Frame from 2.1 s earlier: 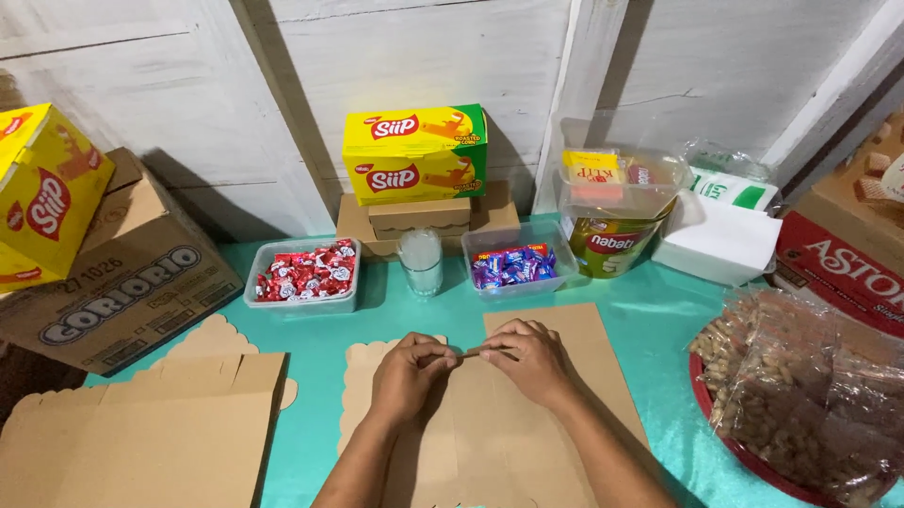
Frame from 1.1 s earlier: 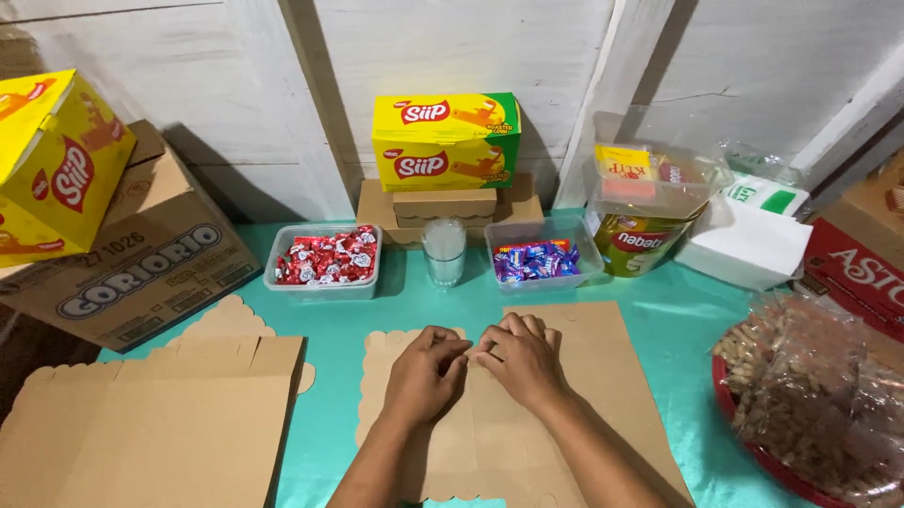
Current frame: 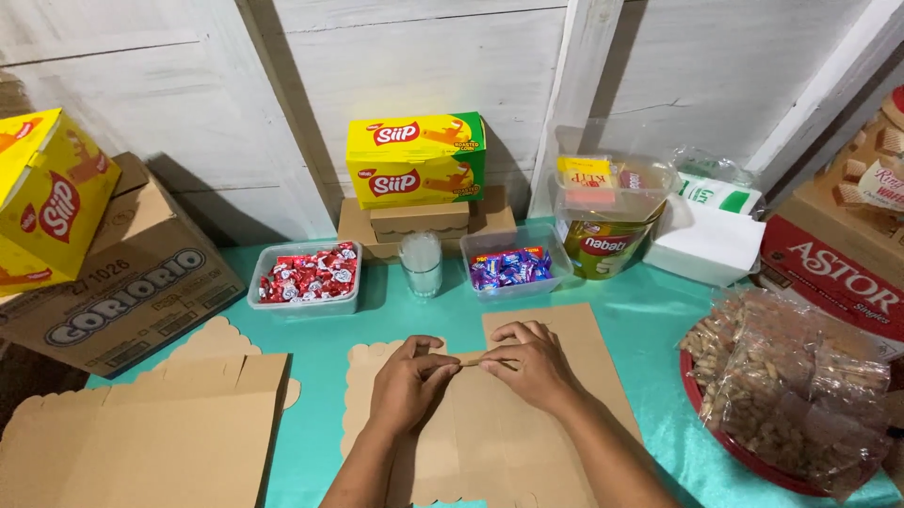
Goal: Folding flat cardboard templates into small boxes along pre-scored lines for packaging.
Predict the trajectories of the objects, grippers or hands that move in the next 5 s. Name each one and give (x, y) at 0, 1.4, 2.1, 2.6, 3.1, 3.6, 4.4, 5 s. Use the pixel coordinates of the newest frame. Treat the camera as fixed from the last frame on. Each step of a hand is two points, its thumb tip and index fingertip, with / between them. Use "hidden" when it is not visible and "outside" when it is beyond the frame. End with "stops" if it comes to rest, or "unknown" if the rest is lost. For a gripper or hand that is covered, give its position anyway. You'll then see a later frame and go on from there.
brown scalloped cardboard box template: (484, 416) (496, 414) (496, 412) (502, 414) (498, 419) (494, 420) (505, 420) (508, 411)
left hand: (452, 367)/(458, 362) (481, 335)/(483, 315) (474, 340)/(480, 320) (484, 338)/(496, 347) (488, 365)/(500, 353) (493, 357)/(503, 350) (589, 397)/(583, 393) (563, 347)/(561, 317)
right hand: (485, 362)/(483, 364) (553, 312)/(549, 311) (566, 313)/(581, 324) (561, 313)/(563, 327) (515, 358)/(506, 357) (557, 349)/(559, 361) (601, 313)/(601, 300) (594, 313)/(596, 310)

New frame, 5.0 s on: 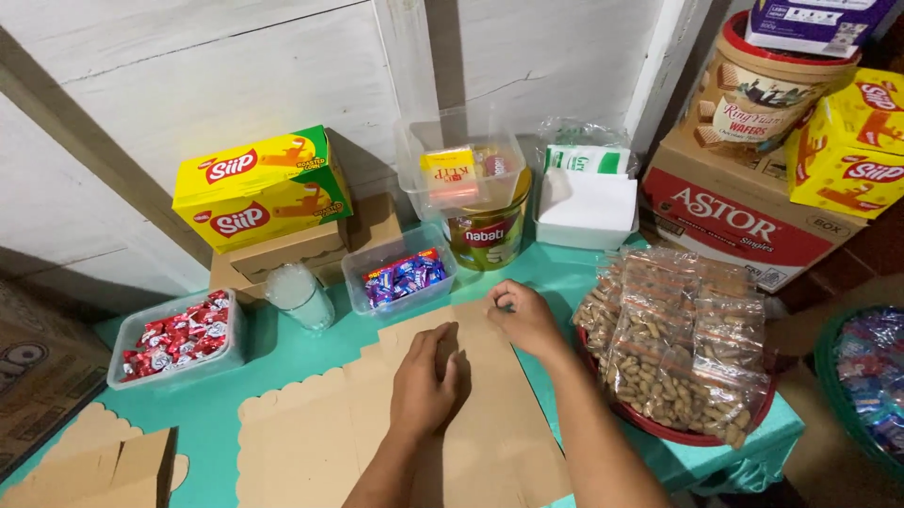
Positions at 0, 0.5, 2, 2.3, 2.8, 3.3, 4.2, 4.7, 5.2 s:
brown scalloped cardboard box template: (410, 437) (410, 442) (389, 449) (368, 470) (364, 464) (366, 457) (365, 458) (340, 467) (342, 467)
left hand: (454, 356)/(450, 324) (459, 366)/(482, 355) outside/(233, 492) outside/(230, 490) (254, 490)/(222, 477) outside/(249, 503) outside/(228, 493) outside/(218, 497) outside
right hand: (487, 310)/(489, 306) (511, 335)/(498, 342) (465, 380)/(462, 329) (431, 443)/(413, 389) (394, 502)/(405, 428) (388, 474)/(393, 418) (240, 407)/(255, 407) outside outside/(343, 466)

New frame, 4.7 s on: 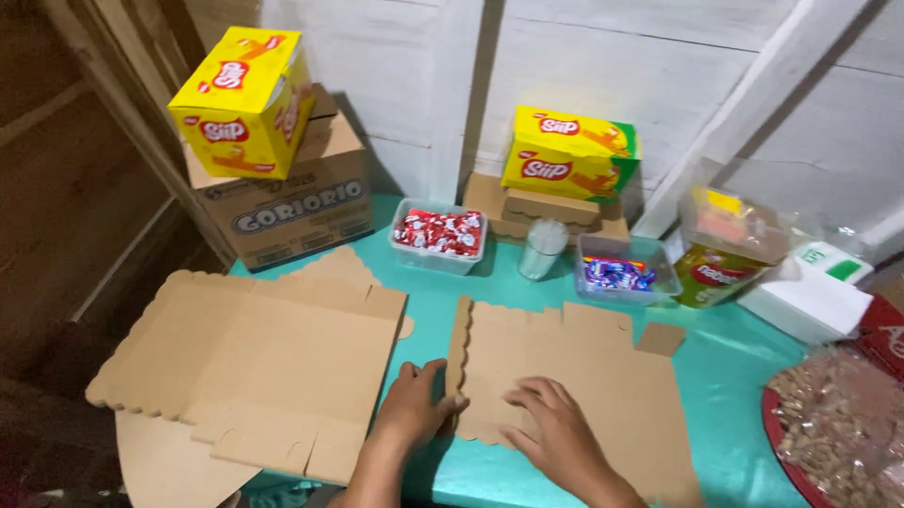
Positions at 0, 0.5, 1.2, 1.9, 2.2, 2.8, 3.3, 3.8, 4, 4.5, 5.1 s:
brown scalloped cardboard box template: (562, 388) (560, 389) (587, 394) (583, 390) (584, 389) (584, 397) (583, 394) (586, 397) (594, 396) (610, 395) (621, 397)
left hand: (463, 396)/(443, 360) (432, 370)/(439, 368) (520, 421)/(515, 383) (511, 435)/(505, 369) (509, 432)/(504, 369) (529, 421)/(496, 366) (553, 463)/(524, 369) (543, 395)/(515, 354) (553, 401)/(537, 360) (589, 417)/(576, 376) (587, 432)/(576, 385)
right hand: (502, 429)/(505, 402) (552, 440)/(551, 389) (628, 377)/(618, 364) (517, 377)/(518, 348) (512, 333)/(512, 312) (633, 406)/(638, 386) (591, 400)/(591, 373) (616, 400)/(615, 378) (616, 398)/(611, 364) (645, 395)/(640, 376) (657, 402)/(688, 364)

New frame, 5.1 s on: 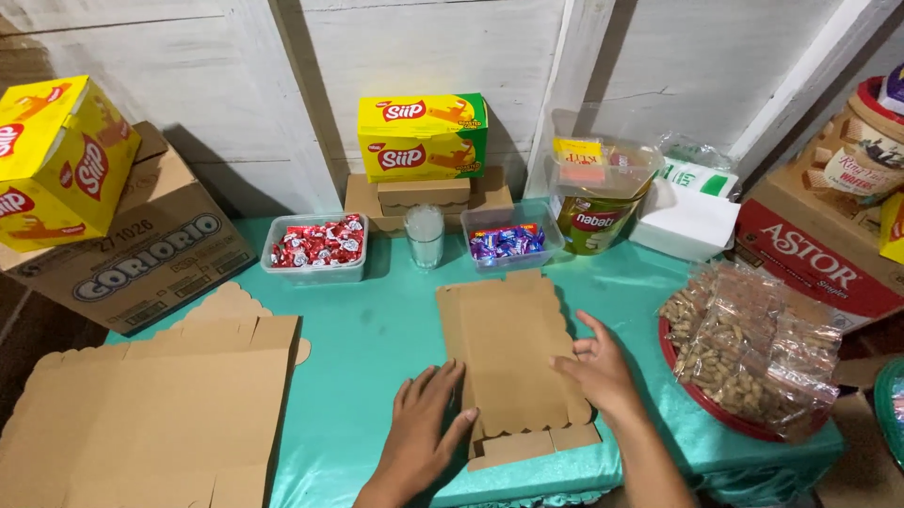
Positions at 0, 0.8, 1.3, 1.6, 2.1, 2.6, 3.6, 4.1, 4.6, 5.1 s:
brown scalloped cardboard box template: (511, 364) (508, 365) (484, 374) (483, 365) (484, 362) (486, 362) (474, 359) (461, 361) (446, 362) (415, 373)
left hand: (470, 410)/(461, 366) (471, 410)/(463, 369) (430, 437)/(414, 382) (427, 425)/(415, 372) (424, 419)/(416, 369) (468, 451)/(440, 361) (481, 433)/(443, 367) (387, 400)/(394, 385) (392, 410)/(400, 407) (292, 391)/(221, 389)
right hand: (551, 359)/(580, 313) (550, 355)/(563, 325) (432, 426)/(433, 425) (433, 361)/(437, 365) (433, 310)/(449, 305) (569, 347)/(565, 333) (548, 341)/(540, 331) (560, 338)/(551, 327) (525, 350)/(532, 324) (501, 354)/(498, 330)

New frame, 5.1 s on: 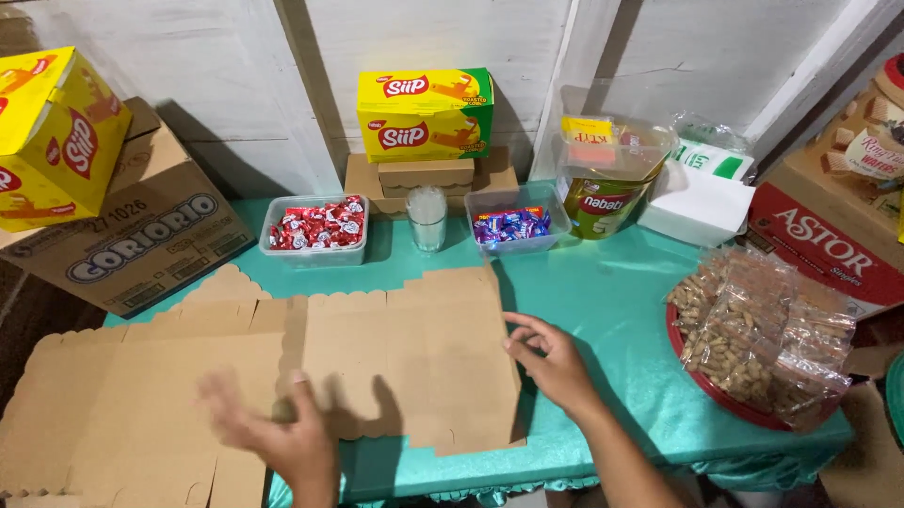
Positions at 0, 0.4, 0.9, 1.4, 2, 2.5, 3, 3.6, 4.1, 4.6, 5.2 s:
brown scalloped cardboard box template: (417, 360) (404, 364) (402, 360) (403, 359) (404, 361) (403, 360) (419, 359) (426, 361) (438, 379) (453, 405) (461, 397)
left hand: (291, 378)/(217, 376) (486, 416)/(475, 376) (487, 418)/(472, 366) (488, 417)/(471, 363) (462, 399)/(464, 364) (485, 413)/(470, 368) (476, 411)/(468, 373) (464, 392)/(421, 345) (455, 421)/(433, 362) (459, 400)/(449, 392) (458, 378)/(455, 362)
right hand: (505, 341)/(502, 317) (488, 375)/(479, 349) (495, 388)/(504, 351) (477, 287)/(478, 273) (492, 354)/(486, 341) (481, 358)/(492, 320) (540, 341)/(539, 313) (513, 356)/(516, 323) (511, 349)/(512, 321) (486, 378)/(480, 347) (523, 386)/(514, 353)

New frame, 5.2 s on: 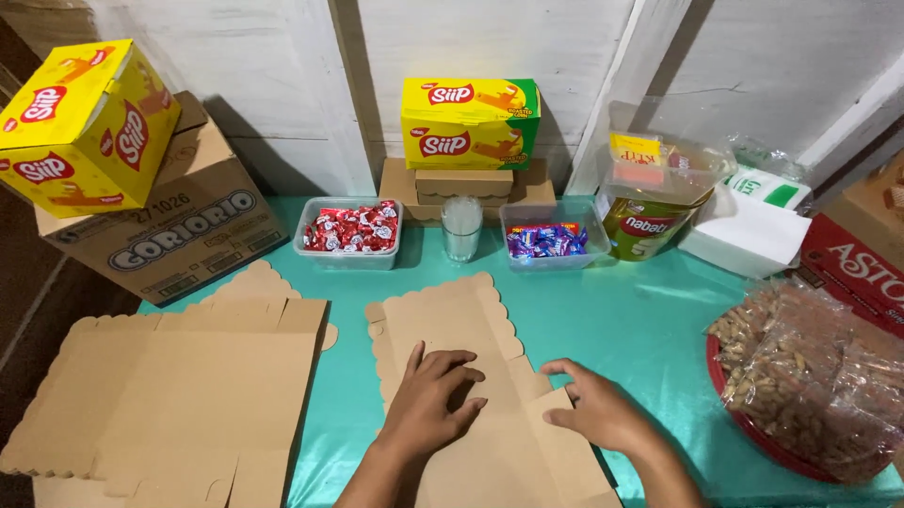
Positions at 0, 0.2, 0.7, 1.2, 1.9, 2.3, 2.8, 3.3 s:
brown scalloped cardboard box template: (483, 421) (489, 421) (533, 446) (512, 436) (521, 431) stops
left hand: (482, 401)/(480, 384) (483, 397)/(484, 380) (522, 452)/(529, 426) (419, 357)/(396, 327) (413, 354)/(425, 325) (409, 349)/(429, 331) (413, 350)/(412, 335) (415, 352)/(419, 364)
right hand: (549, 416)/(540, 378) (554, 405)/(547, 362) (630, 474)/(606, 421) (467, 366)/(469, 356) (460, 349)/(458, 345) (428, 352)/(440, 349) (446, 353)/(442, 357) (442, 354)/(442, 359)

